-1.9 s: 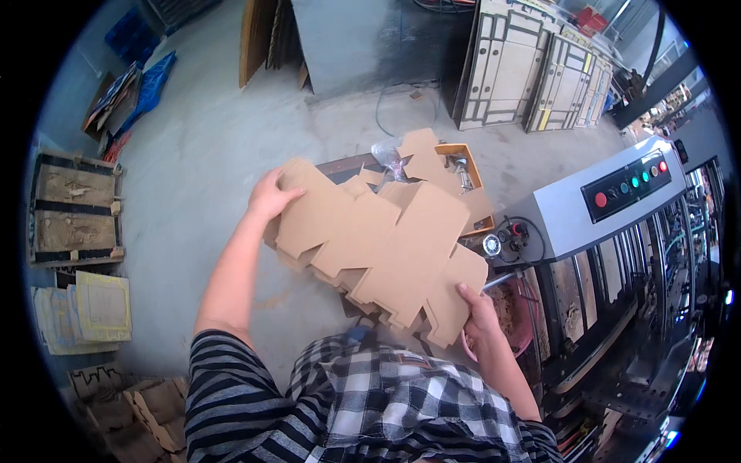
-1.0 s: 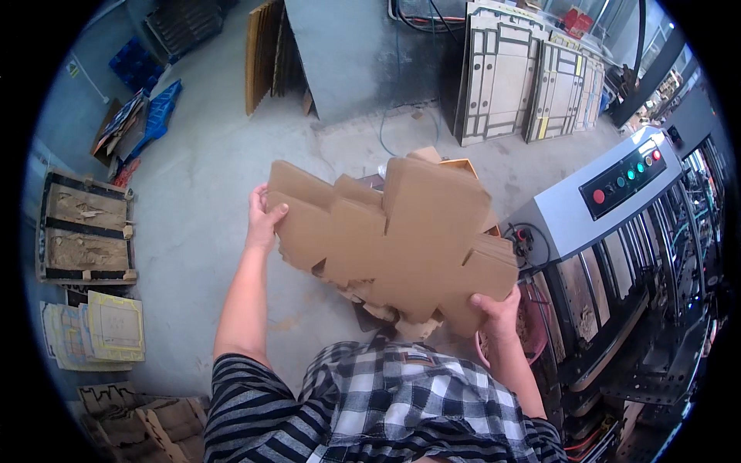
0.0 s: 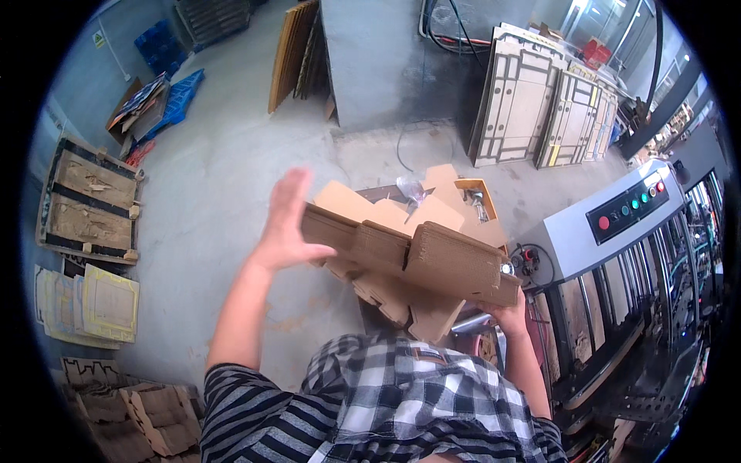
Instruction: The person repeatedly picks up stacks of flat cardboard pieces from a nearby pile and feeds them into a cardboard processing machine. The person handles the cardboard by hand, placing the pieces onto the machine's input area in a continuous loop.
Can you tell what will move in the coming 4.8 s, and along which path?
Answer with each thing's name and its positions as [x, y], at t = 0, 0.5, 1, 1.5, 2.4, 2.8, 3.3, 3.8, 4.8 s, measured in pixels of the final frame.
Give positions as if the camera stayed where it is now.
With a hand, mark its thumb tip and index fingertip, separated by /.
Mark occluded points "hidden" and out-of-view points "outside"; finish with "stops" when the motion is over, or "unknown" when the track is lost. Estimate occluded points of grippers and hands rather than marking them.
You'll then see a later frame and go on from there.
stack of flat brown cardboard blanks: [405, 255] [413, 252] [479, 210] [513, 251] hidden hidden [641, 437] [620, 424] [617, 425]
left hand: [330, 246]/[310, 177] [364, 264]/[374, 212] [424, 249]/[418, 205] [496, 224]/[503, 144] unknown
right hand: [477, 307]/[495, 276] [471, 303]/[485, 281] [498, 296]/[514, 267] [526, 310]/[541, 293] unknown

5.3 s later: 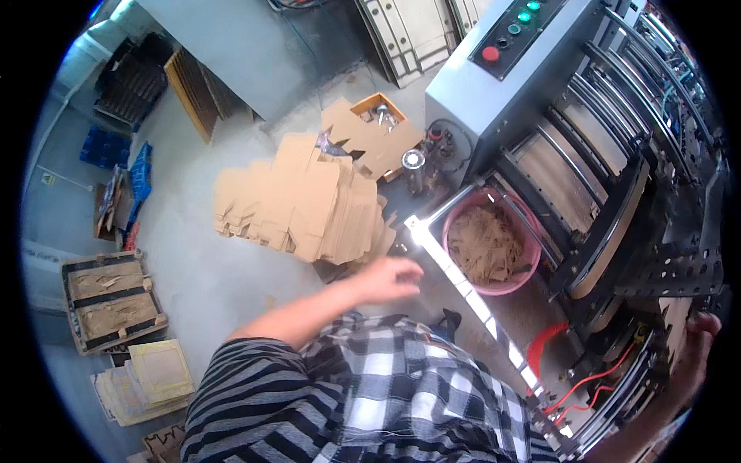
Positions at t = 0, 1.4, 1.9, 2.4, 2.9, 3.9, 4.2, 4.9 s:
stack of flat brown cardboard blanks: [295, 203] [320, 240] [315, 226] [304, 207] [290, 188] [265, 192] stops

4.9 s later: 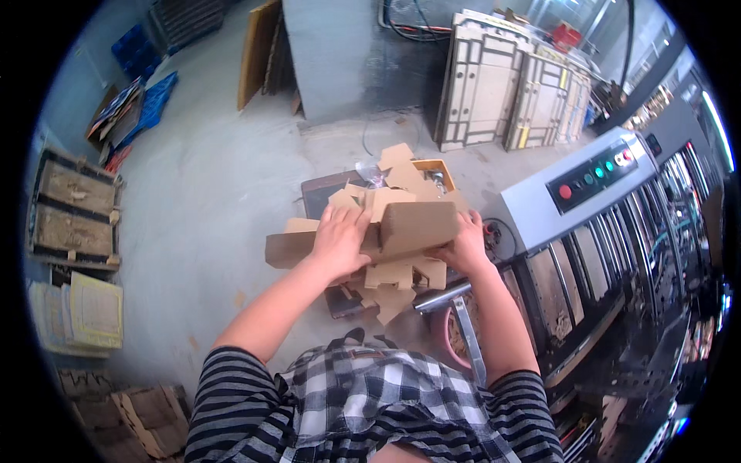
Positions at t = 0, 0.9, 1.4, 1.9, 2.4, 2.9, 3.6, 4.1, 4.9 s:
stack of flat brown cardboard blanks: [376, 235] [553, 254] [652, 312] hidden [641, 423] [612, 403] [605, 409] hidden hidden
stack of flat brown cardboard blanks: hidden hidden hidden hidden hidden hidden hidden [455, 262] [370, 242]
left hand: [365, 255]/[360, 214] [521, 211]/[530, 158] [631, 280]/[658, 230] unknown
right hand: [434, 253]/[439, 218] [535, 309]/[547, 288] [620, 355]/[638, 342] [665, 419]/[670, 419] [635, 451]/[634, 447] [616, 419]/[607, 419] [613, 433]/[596, 436] [670, 414]/[674, 406] [431, 240]/[436, 244]

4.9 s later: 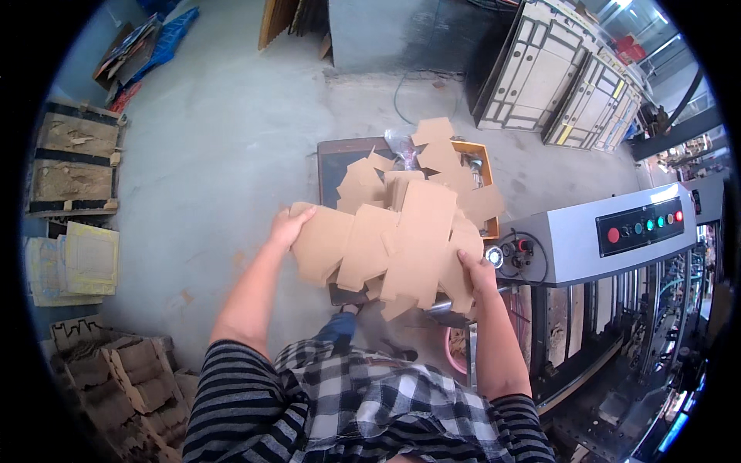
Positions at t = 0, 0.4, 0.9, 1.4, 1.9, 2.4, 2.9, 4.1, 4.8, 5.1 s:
stack of flat brown cardboard blanks: [391, 245] [395, 240] [394, 248] [390, 251] [412, 250] [510, 280] [630, 385] outside [584, 449] [582, 451]
left hand: [304, 209]/[297, 209] [307, 212]/[298, 198] [295, 257]/[299, 209] [361, 269]/[351, 213] [393, 267]/[395, 230] [458, 286]/[461, 229] [603, 362]/[644, 307] outside/[641, 443] [567, 414]/[584, 397] [551, 402]/[565, 387]
right hand: [462, 252]/[464, 253] [476, 256]/[482, 245] [482, 285]/[505, 239] [451, 279]/[476, 240] [466, 271]/[496, 242] [490, 304]/[486, 290] [581, 400]/[607, 379] unknown

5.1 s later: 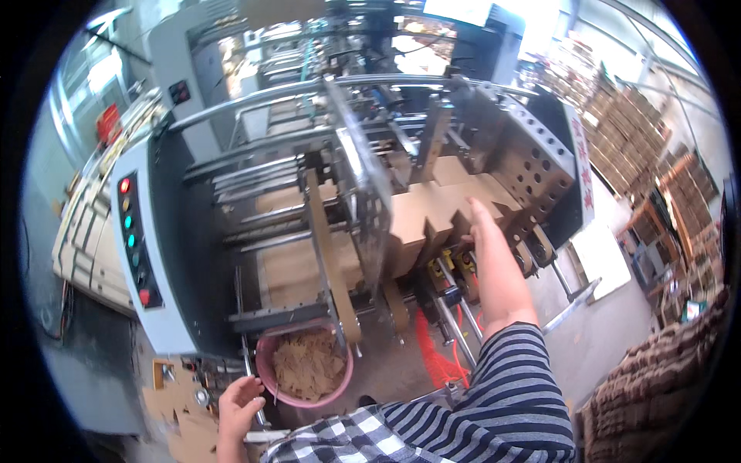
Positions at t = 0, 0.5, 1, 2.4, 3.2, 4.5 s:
stack of flat brown cardboard blanks: hidden outside outside outside outside [155, 422]
left hand: [262, 402]/[251, 378] [193, 461]/[186, 457] outside outside outside outside/[147, 443]
right hand: [468, 195]/[479, 208] [247, 311]/[238, 284] [194, 427]/[203, 417] [191, 433]/[174, 417] [196, 454]/[175, 444] [184, 439]/[176, 416]

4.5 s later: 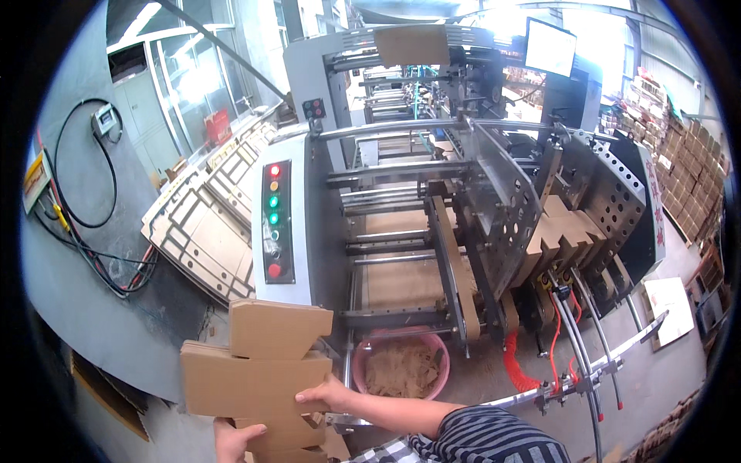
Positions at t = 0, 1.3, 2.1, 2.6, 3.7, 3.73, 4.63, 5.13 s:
stack of flat brown cardboard blanks: [264, 376] [363, 284] [574, 251] [573, 183] [564, 224] [574, 225] [546, 231] [565, 210]
left hand: [259, 431]/[235, 398] [313, 335]/[264, 304] [508, 310]/[475, 226] [450, 347]/[441, 318] [408, 414]/[402, 396] [405, 415]/[398, 397] [412, 403]/[413, 402] [412, 423]/[404, 409]
right hand: [300, 396]/[293, 375] [382, 342]/[386, 310] [609, 276]/[606, 257] [610, 193]/[603, 194] [580, 222]/[577, 230] [586, 224]/[583, 231] [545, 205]/[549, 195] [604, 154]/[598, 149]

